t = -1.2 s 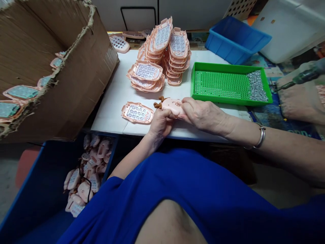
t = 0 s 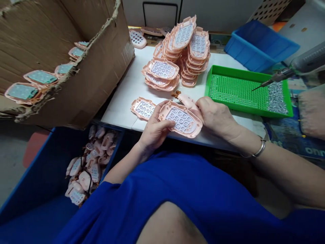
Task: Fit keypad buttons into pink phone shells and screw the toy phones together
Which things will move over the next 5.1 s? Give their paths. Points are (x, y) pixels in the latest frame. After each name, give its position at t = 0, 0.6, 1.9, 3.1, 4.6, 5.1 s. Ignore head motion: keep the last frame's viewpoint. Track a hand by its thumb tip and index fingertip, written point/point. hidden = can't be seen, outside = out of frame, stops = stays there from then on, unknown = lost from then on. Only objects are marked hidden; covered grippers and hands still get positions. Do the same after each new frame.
pink toy phone back shell with brown antlers: (188, 103) (187, 100) (187, 100) (187, 100) (172, 104) (180, 106)
pink toy phone front shell with keypad: (180, 119) (184, 118) (182, 116) (177, 119) (173, 113) (180, 113)
left hand: (177, 123)/(170, 98) (183, 128)/(185, 103) (172, 100)/(186, 98) (156, 99)/(181, 94) (155, 96)/(182, 92) (187, 105)/(184, 84)
right hand: (189, 108)/(194, 109) (183, 123)/(180, 121) (197, 124)/(189, 113) (191, 119)/(180, 103) (170, 119)/(174, 92) (187, 111)/(182, 95)

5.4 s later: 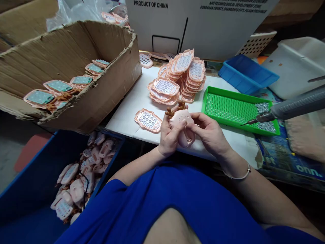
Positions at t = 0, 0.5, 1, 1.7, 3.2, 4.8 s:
pink toy phone back shell with brown antlers: (183, 124) (192, 127) (206, 132) (195, 133) (191, 136) (160, 142)
pink toy phone front shell with keypad: (183, 129) (191, 131) (205, 131) (193, 132) (189, 134) hidden
left hand: (186, 119)/(178, 102) (191, 120)/(189, 108) (195, 114)/(191, 115) (192, 119)/(190, 118) (196, 128)/(187, 121) (152, 115)/(180, 118)
right hand: (185, 123)/(183, 119) (193, 122)/(188, 118) (214, 122)/(190, 123) (204, 127)/(199, 124) (194, 141)/(194, 133) unknown

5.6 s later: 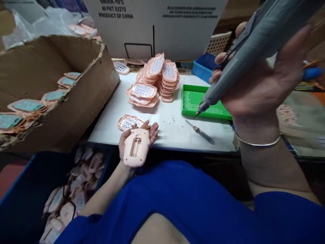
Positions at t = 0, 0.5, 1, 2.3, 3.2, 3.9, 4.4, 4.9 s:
pink toy phone back shell with brown antlers: (137, 147) (151, 156) (156, 149) (162, 146) (161, 147) (162, 146) stops
gray electric screwdriver: (251, 51) (235, 63) (223, 72) (217, 75) (220, 78) (219, 86) (214, 95) (214, 96)
left hand: (131, 127)/(147, 121) (151, 146)/(159, 131) (156, 140)/(162, 127) (162, 138)/(163, 126) (162, 138)/(164, 128) (163, 139)/(165, 129) (164, 139)/(166, 128) (165, 139)/(168, 129)

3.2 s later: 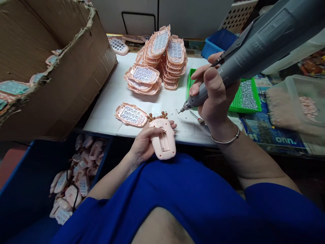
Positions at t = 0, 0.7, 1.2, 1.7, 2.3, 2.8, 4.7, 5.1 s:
pink toy phone back shell with brown antlers: (163, 139) (164, 138) (164, 137) (165, 137) (166, 140) (166, 142) (173, 141) (175, 147)
gray electric screwdriver: (249, 54) (242, 67) (227, 83) (227, 85) (224, 85) (239, 61) (229, 95) (227, 83)
left hand: (165, 130)/(166, 119) (165, 131)/(168, 120) (166, 131)/(169, 119) (167, 131)/(171, 120) (172, 132)/(170, 118) (169, 135)/(175, 126) (176, 139)/(175, 113) (174, 145)/(182, 129)
right hand: (207, 70)/(207, 65) (225, 55)/(220, 50) unknown

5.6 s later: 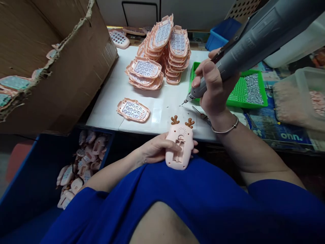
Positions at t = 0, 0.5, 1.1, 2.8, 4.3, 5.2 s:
pink toy phone back shell with brown antlers: (179, 146) (158, 113) (159, 112) (153, 102) (168, 109) (170, 124)
gray electric screwdriver: (246, 49) (248, 56) (251, 70) (242, 63) (264, 74) (283, 79)
left hand: (182, 150)/(193, 139) (163, 113)/(163, 101) (165, 111)/(165, 100) (164, 99)/(147, 83) (166, 96)/(173, 98) (171, 120)/(164, 108)

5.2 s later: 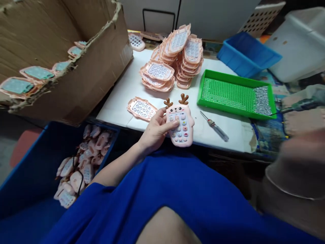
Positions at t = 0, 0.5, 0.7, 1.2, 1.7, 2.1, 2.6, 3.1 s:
pink toy phone back shell with brown antlers: (180, 126) (181, 131) (181, 131) (178, 130) (174, 129) (176, 128) (179, 134) (169, 130)
pink toy phone front shell with keypad: (180, 125) (181, 129) (181, 129) (179, 129) (174, 128) (176, 127) (179, 133) (169, 128)
left hand: (182, 122)/(175, 111) (188, 126)/(177, 114) (185, 123)/(177, 114) (183, 127)/(175, 114) (178, 124)/(168, 112) (181, 130)/(174, 113) (185, 143)/(176, 114) (172, 132)/(169, 115)

